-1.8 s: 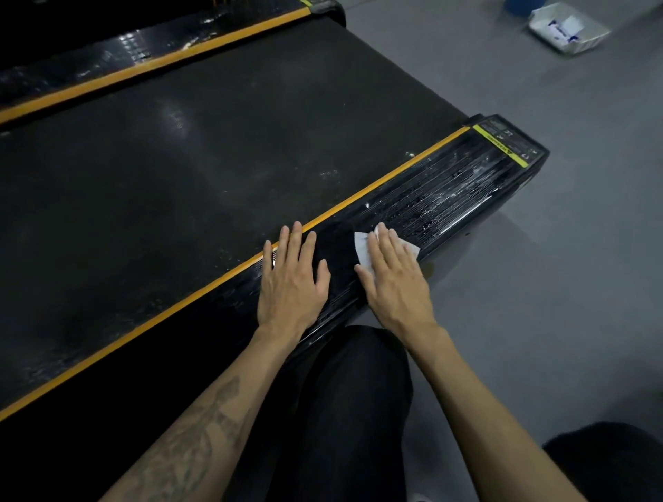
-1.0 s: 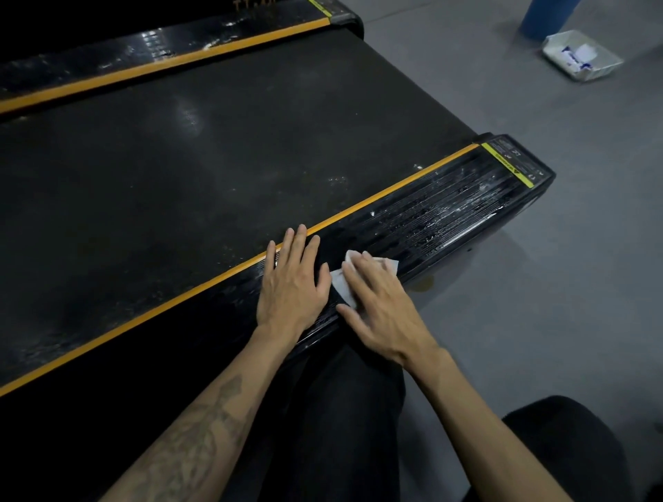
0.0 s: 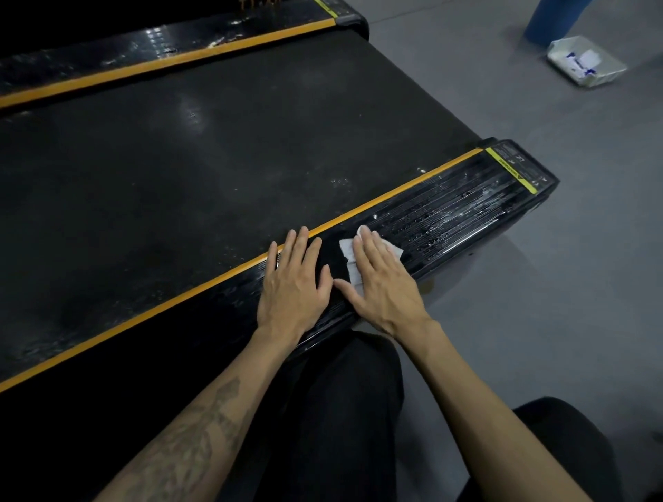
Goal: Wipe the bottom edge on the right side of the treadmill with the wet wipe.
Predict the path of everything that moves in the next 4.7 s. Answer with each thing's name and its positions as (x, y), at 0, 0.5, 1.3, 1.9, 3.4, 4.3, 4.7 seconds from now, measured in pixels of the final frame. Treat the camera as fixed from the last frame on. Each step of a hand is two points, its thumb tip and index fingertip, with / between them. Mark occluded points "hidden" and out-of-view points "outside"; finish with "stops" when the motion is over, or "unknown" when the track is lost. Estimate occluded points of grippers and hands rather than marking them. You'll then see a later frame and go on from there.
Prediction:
white wet wipe: (369, 258) (377, 257) (357, 248) (358, 241) (353, 232) (356, 219) (364, 217)
right hand: (338, 277)/(361, 233) (350, 271)/(368, 237) (343, 263)/(349, 230) (341, 254)/(347, 224) (333, 245)/(344, 217) (339, 228)/(344, 204) (345, 228)/(359, 202)

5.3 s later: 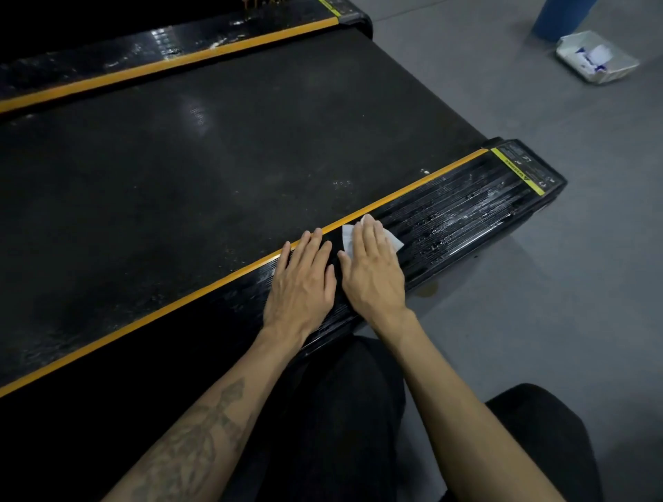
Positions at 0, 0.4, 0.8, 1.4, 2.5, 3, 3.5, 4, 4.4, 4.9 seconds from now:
white wet wipe: (370, 238) (372, 240) (378, 236) (392, 255) (399, 264) (402, 255) (415, 265) (408, 273) (416, 265) (429, 253)
left hand: (328, 267)/(322, 242) (326, 266)/(322, 241) (330, 267)/(326, 244) (342, 274)/(335, 245) (346, 268)/(342, 243) (352, 268)/(345, 242) (356, 269)/(351, 242) (358, 265)/(354, 242) (360, 263)/(353, 245) (365, 261)/(358, 240)
right hand: (345, 249)/(364, 221) (345, 251)/(367, 222) (351, 247)/(371, 218) (359, 263)/(388, 236) (368, 270)/(396, 244) (380, 264)/(399, 235) (394, 274)/(416, 248) (385, 283)/(409, 254) (392, 274)/(415, 246) (407, 262)/(430, 235)

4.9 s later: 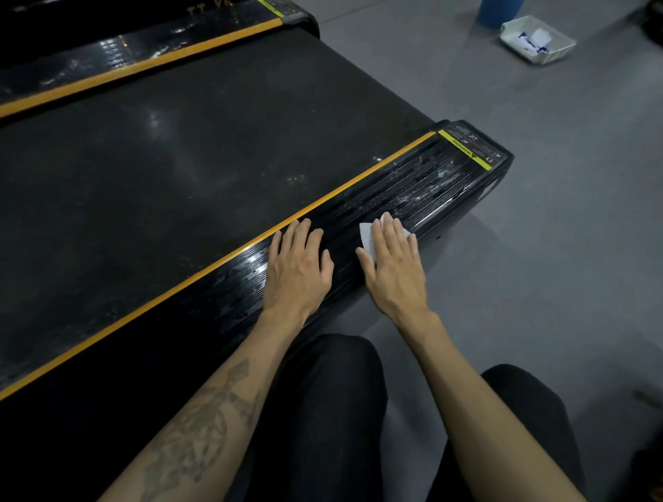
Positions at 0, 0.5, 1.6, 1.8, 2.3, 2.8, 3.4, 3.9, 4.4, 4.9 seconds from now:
white wet wipe: (384, 236) (383, 243) (380, 241) (391, 232) (393, 236) (392, 232) (380, 221) (382, 223) (364, 227) (366, 211)
left hand: (322, 252)/(314, 231) (323, 249)/(315, 226) (325, 246)/(317, 224) (324, 245)/(317, 224) (323, 244)/(315, 222) (324, 243)/(316, 219) (325, 241)/(313, 214) stops
right hand: (363, 248)/(384, 219) (356, 254)/(382, 224) (353, 264)/(375, 227) (364, 249)/(391, 217) (366, 253)/(380, 228) (366, 248)/(386, 216) (356, 237)/(373, 206) (359, 235)/(373, 208) (341, 233)/(349, 203) (346, 220)/(352, 191)

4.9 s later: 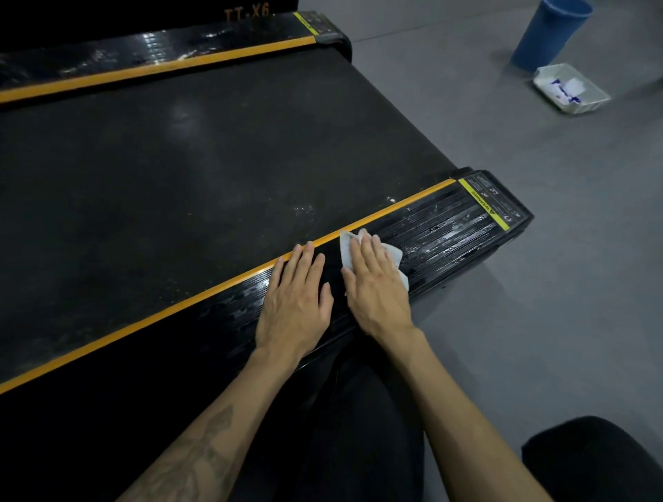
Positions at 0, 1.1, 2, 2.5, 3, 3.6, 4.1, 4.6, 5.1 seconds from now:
white wet wipe: (372, 259) (364, 243) (370, 238) (372, 251) (369, 238) (380, 243) (380, 234) (390, 248) (381, 249)
left hand: (324, 284)/(316, 252) (322, 281)/(316, 253) (323, 280)/(316, 252) (322, 282)/(316, 254) (324, 282)/(316, 254) (331, 283)/(323, 255) (335, 285)/(328, 256) stops
right hand: (349, 265)/(360, 234) (347, 250)/(351, 221) (351, 242)/(356, 218) (348, 258)/(351, 232) (345, 247)/(354, 219) (350, 251)/(365, 224) (357, 243)/(368, 215) (360, 258)/(381, 229) (354, 259)/(369, 229)

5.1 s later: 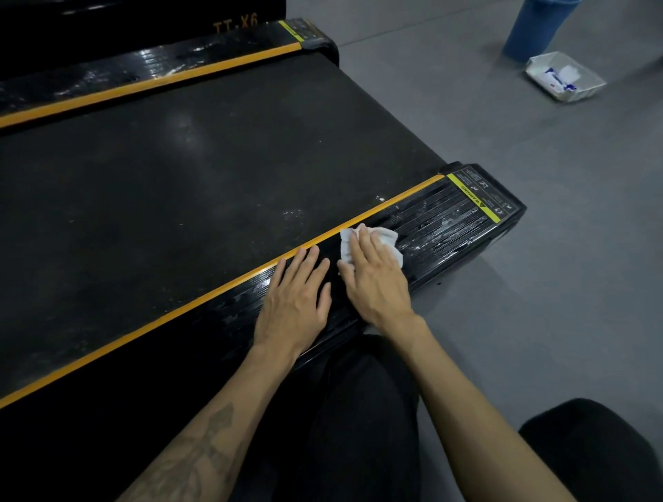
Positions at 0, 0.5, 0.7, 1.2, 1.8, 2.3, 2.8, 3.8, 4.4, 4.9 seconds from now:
white wet wipe: (370, 248) (379, 251) (380, 258) (389, 253) (393, 267) (398, 259) (411, 271) (427, 259) (418, 262) (430, 253)
left hand: (324, 284)/(321, 258) (324, 284)/(320, 260) (324, 283)/(321, 259) (328, 283)/(324, 264) (344, 278)/(338, 251) (346, 275)/(340, 247) (348, 273)/(341, 246) (355, 265)/(348, 240) (358, 264)/(349, 236) (359, 261)/(351, 235)
right hand: (343, 260)/(357, 230) (360, 256)/(374, 227) (350, 269)/(371, 238) (367, 261)/(381, 231) (361, 278)/(385, 248) (376, 270)/(389, 241) (388, 281)/(404, 255) (401, 264)/(416, 237) (387, 271)/(402, 243) (399, 258)/(412, 230)

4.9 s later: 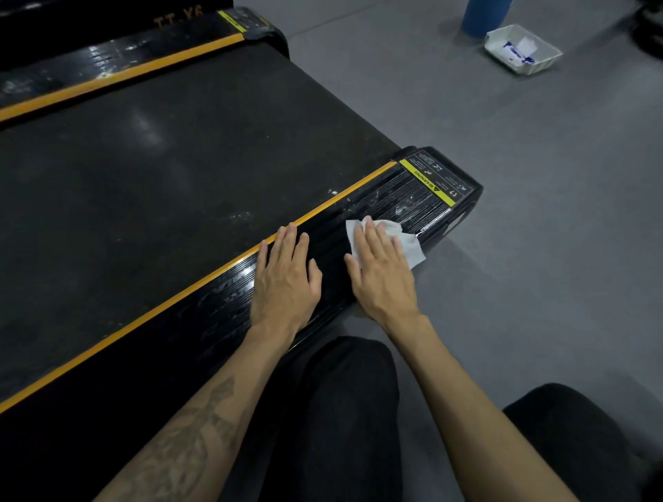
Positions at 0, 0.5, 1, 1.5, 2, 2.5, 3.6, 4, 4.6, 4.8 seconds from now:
white wet wipe: (382, 244) (372, 252) (364, 255) (376, 246) (374, 243) (362, 236) (351, 219) (344, 216) (356, 203) (346, 215)
right hand: (351, 253)/(364, 222) (344, 268)/(355, 242) (328, 272)/(351, 236) (354, 255)/(362, 225) (353, 255)/(364, 226) (336, 247)/(340, 216) (328, 234)/(326, 203) (322, 229)/(319, 201) (337, 212)/(340, 188) (326, 226)/(324, 203)

